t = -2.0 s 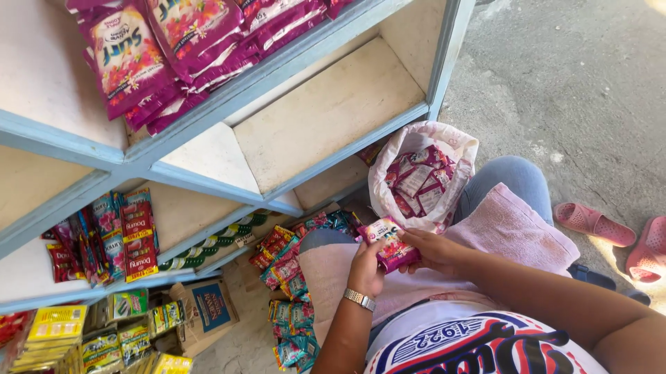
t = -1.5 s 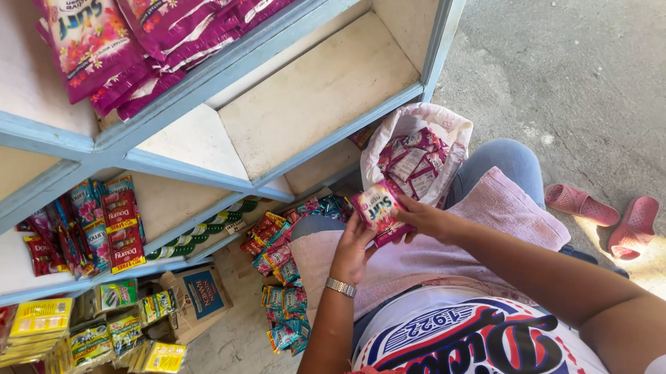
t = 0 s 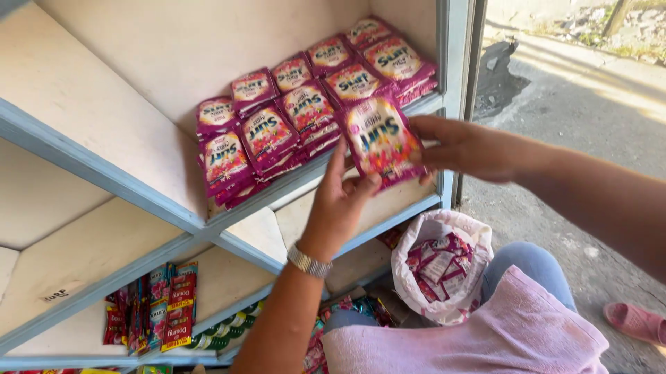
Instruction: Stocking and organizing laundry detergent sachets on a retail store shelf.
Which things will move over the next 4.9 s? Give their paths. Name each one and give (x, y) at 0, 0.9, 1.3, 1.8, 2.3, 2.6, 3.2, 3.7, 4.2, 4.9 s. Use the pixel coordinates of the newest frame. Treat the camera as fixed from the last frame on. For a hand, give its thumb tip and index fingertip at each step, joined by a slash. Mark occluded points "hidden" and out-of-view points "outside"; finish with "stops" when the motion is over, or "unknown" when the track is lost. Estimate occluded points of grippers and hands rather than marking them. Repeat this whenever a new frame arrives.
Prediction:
magenta Surf detergent sachet bundle: (381, 140) (337, 5) (348, 34) (349, 34) (347, 38) hidden hidden hidden hidden hidden
left hand: (377, 177)/(346, 133) (340, 43)/(323, 9) (340, 47)/(334, 35) (337, 48)/(343, 28) (342, 60)/(347, 36) (378, 167)/(388, 140) (415, 275)/(413, 270) (360, 289)/(364, 270) (368, 294)/(369, 278) (366, 291)/(366, 282)
right hand: (408, 158)/(388, 138) (361, 23)/(356, 1) (370, 36)/(354, 13) (377, 56)/(370, 42) (374, 57)/(361, 44) (366, 107)/(353, 97) (429, 254)/(427, 251) (422, 243)/(423, 235) (434, 258)/(436, 255) (433, 261)/(445, 255)

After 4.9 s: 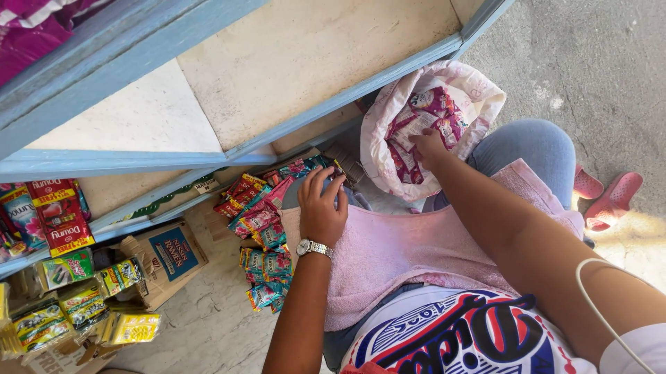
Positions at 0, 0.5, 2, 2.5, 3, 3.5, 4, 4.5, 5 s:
magenta Surf detergent sachet strip: hidden (412, 156) (443, 146) (404, 164) (394, 144) (404, 160) (416, 160) (437, 162) (442, 167)
left hand: (341, 189)/(342, 177) (341, 188)/(343, 177) (367, 187)/(364, 167) (392, 176)/(389, 163) (397, 175)/(373, 145) (397, 174)/(390, 157) (398, 173)/(394, 167) (419, 197)/(410, 174) (427, 202)/(427, 192)
right hand: (409, 137)/(421, 130) (403, 138)/(401, 135) (429, 148)/(436, 144) (422, 173)/(417, 142) (416, 164)/(412, 140) (419, 162)/(413, 142) (419, 172)/(415, 155) (454, 146)/(451, 143) (474, 121)/(470, 115)

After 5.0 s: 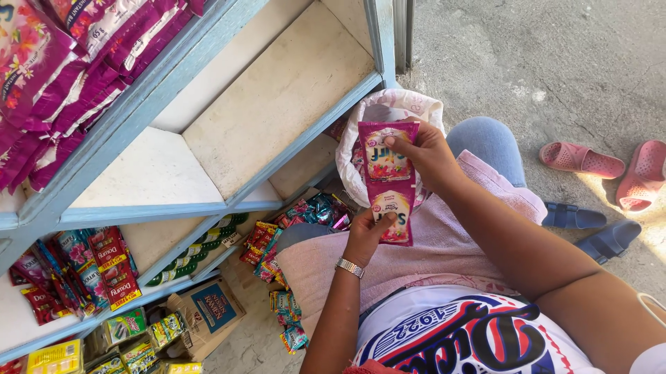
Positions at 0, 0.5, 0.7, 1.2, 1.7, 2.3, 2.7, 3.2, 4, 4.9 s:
magenta Surf detergent sachet strip: (389, 182) (383, 202) (375, 208) (347, 206) (361, 204) (380, 205) (369, 209) (369, 206) (310, 137) outside
left hand: (393, 215)/(395, 206) (375, 213)/(383, 202) (336, 202)/(371, 194) (335, 201)/(339, 193) (371, 214)/(357, 192) (380, 216)/(374, 202) (368, 213)/(365, 207) (368, 217)/(363, 205) (310, 194)/(291, 127) outside
right hand: (389, 140)/(387, 136) (374, 177)/(375, 172) (375, 207)/(368, 198) (380, 234)/(358, 205) (371, 216)/(355, 180) (374, 188)/(385, 191) (375, 202)/(378, 207) (380, 209)/(376, 196) (357, 152)/(316, 99) outside

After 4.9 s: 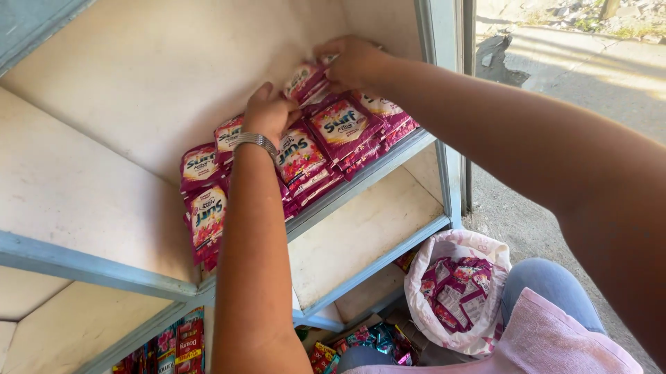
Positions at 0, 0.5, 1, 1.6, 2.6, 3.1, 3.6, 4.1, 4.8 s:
magenta Surf detergent sachet strip: hidden hidden hidden hidden (471, 288) (459, 277) (437, 279) (419, 290) (422, 312)
left hand: (296, 100)/(290, 81) (299, 107)/(293, 82) (356, 183)/(359, 164) (407, 316)/(411, 302) (391, 323)/(386, 315) (394, 321)/(389, 315) (395, 318)/(390, 313) (427, 307)/(403, 286) (401, 301)/(406, 296)
right hand: (326, 75)/(312, 55) (333, 87)/(319, 77) (387, 161)/(377, 148) (436, 262)/(430, 255) (473, 285)/(457, 275) (440, 260)/(441, 259) (437, 264)/(429, 260) (434, 283)/(420, 274) (434, 290)/(424, 281)

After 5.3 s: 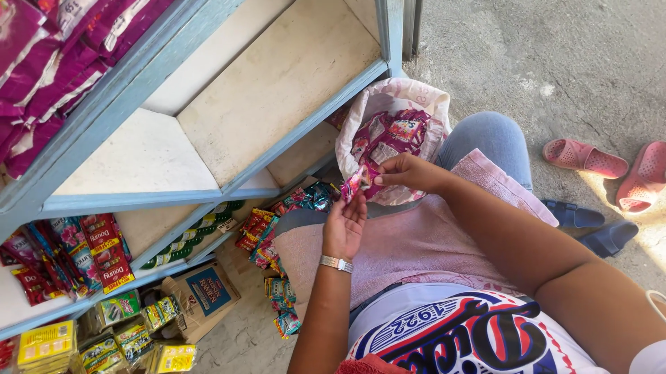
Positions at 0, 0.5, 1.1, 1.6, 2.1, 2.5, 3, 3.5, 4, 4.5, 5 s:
magenta Surf detergent sachet strip: (360, 182) (367, 175) (375, 177) (380, 196) (363, 221) (369, 212) (404, 199) (386, 218) (355, 213) (351, 210) (368, 214)
left hand: (341, 197)/(353, 191) (360, 197)/(347, 183) (357, 195)/(356, 193) (363, 214)/(356, 211) (351, 228)/(344, 228) (387, 237)/(351, 191) (400, 224)/(407, 224) (338, 205)/(380, 197) (335, 206)/(346, 192) (342, 221)/(336, 192) (347, 205)/(351, 194)
right hand: (378, 182)/(377, 188) (381, 181)/(375, 182) (388, 179)/(385, 173) (399, 197)/(387, 174) (376, 230)/(366, 211) (386, 222)/(379, 215) (408, 163)/(406, 158) (381, 230)/(372, 226) (386, 253)/(369, 244) (384, 227)/(374, 172) (387, 226)/(379, 209)

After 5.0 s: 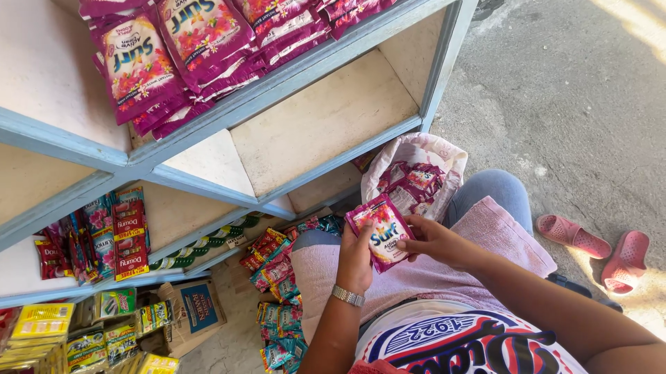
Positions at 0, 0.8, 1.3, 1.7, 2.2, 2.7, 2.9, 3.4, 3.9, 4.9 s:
magenta Surf detergent sachet strip: (382, 232) (397, 250) (393, 227) (386, 184) (299, 21) outside outside outside outside hidden
left hand: (365, 220)/(368, 212) (389, 251)/(392, 245) (384, 234)/(383, 220) (373, 209)/(360, 173) (281, 57)/(276, 11) outside outside outside outside (347, 233)/(347, 220)
right hand: (399, 243)/(391, 229) (407, 246)/(402, 248) (412, 227)/(400, 221) (415, 193)/(395, 169) (342, 30)/(316, 0) outside outside outside outside (414, 173)/(406, 165)

